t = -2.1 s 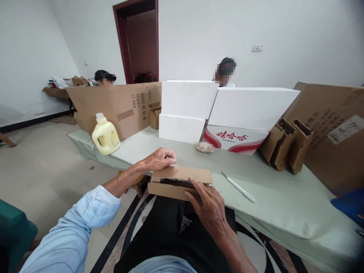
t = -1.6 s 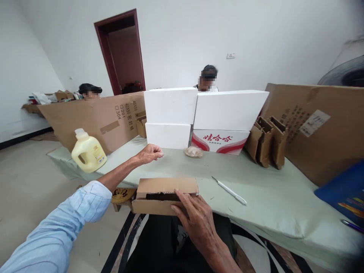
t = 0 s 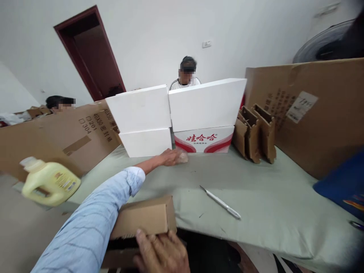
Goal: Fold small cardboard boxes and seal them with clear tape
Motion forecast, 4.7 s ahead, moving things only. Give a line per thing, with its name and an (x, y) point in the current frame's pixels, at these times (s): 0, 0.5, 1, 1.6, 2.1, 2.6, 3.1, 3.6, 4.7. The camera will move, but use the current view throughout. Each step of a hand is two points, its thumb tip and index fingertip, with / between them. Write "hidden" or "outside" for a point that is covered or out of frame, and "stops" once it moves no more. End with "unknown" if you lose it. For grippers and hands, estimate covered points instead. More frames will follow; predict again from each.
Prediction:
small brown cardboard box: (137, 218) (136, 214) (129, 227) (134, 221) (134, 214) (132, 215) (140, 201) (144, 201) (302, 100)
left hand: (179, 161)/(184, 154) (108, 193)/(111, 200) (109, 227)/(125, 201) (88, 267)/(126, 212) (89, 257)/(129, 198) (101, 236)/(104, 197) (123, 195)/(102, 175) (125, 189)/(106, 174) (126, 190)/(127, 181)

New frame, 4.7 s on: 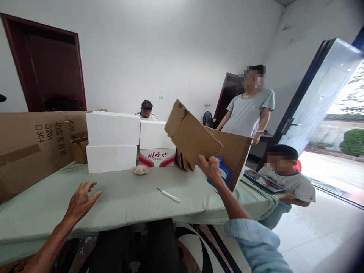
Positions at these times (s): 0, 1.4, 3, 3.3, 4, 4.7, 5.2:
small brown cardboard box: (192, 136) hidden hidden hidden (191, 152) stops
small brown cardboard box: hidden (81, 144) (85, 144) (86, 144) (71, 171) (108, 188) (109, 188)
white utility knife: (169, 196) (169, 196) hidden hidden (170, 188) stops
left hand: (101, 191)/(98, 186) (107, 201)/(106, 204) (83, 146)/(80, 140) (83, 148)/(83, 147) (48, 190)/(46, 195) (85, 208)/(88, 209) (87, 207)/(89, 207)

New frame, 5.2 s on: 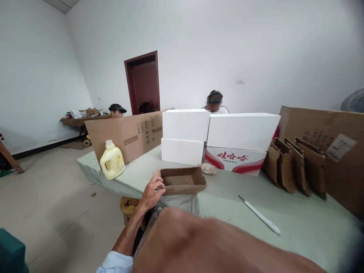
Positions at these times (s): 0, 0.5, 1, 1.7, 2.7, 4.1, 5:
small brown cardboard box: (181, 180) (182, 183) (183, 187) (183, 186) (190, 191) (184, 195) (184, 196)
white utility knife: (260, 215) (260, 215) (260, 215) (260, 215) (260, 215) (252, 210) (207, 200)
left hand: (163, 189)/(165, 190) (163, 192)/(164, 193) (163, 187)/(161, 196) (168, 200)/(168, 177) (166, 218)/(171, 182) (167, 208)/(163, 188) (167, 212)/(164, 190)

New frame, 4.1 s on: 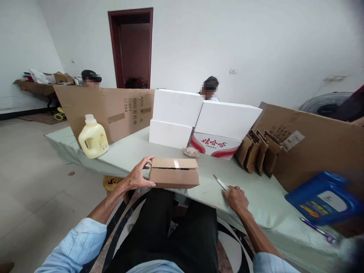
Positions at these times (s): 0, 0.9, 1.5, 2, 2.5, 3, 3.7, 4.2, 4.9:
white utility knife: (222, 184) (193, 178) (190, 175) (192, 175) (205, 176) (219, 186) (223, 192) stops
left hand: (155, 184)/(151, 167) (154, 187)/(153, 168) (154, 188)/(152, 170) (154, 188)/(151, 172) (154, 189)/(154, 169) (154, 188)/(157, 167) (156, 187)/(158, 170) (166, 168)/(168, 165) (167, 174)/(166, 166)
right hand: (225, 189)/(227, 191) (200, 181)/(198, 181) (196, 176)/(197, 178) (196, 175)/(200, 180) (210, 179)/(213, 183) (220, 184)/(220, 188) (189, 180)/(189, 177) (193, 173)/(190, 173) (188, 173)/(188, 172)

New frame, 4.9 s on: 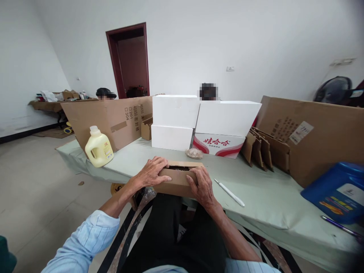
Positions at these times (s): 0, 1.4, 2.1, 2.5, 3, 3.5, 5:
small brown cardboard box: (179, 178) (179, 182) (176, 186) (177, 189) (176, 192) (177, 196) (179, 196)
left hand: (169, 177)/(168, 169) (179, 175)/(177, 181) (169, 168)/(167, 172) (173, 169)/(170, 170) (176, 178)/(174, 179) (173, 176)/(172, 179) (179, 194)/(178, 194)
right hand: (189, 175)/(188, 173) (187, 178)/(191, 164) (189, 189)/(192, 174) (189, 193)/(191, 179) (188, 197)/(190, 183) (188, 203)/(190, 191) (186, 201)/(190, 187)

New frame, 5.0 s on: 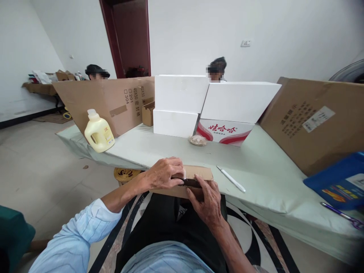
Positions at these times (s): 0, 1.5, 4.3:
left hand: (183, 180)/(182, 180) (183, 161)/(178, 162) (200, 143)/(204, 139)

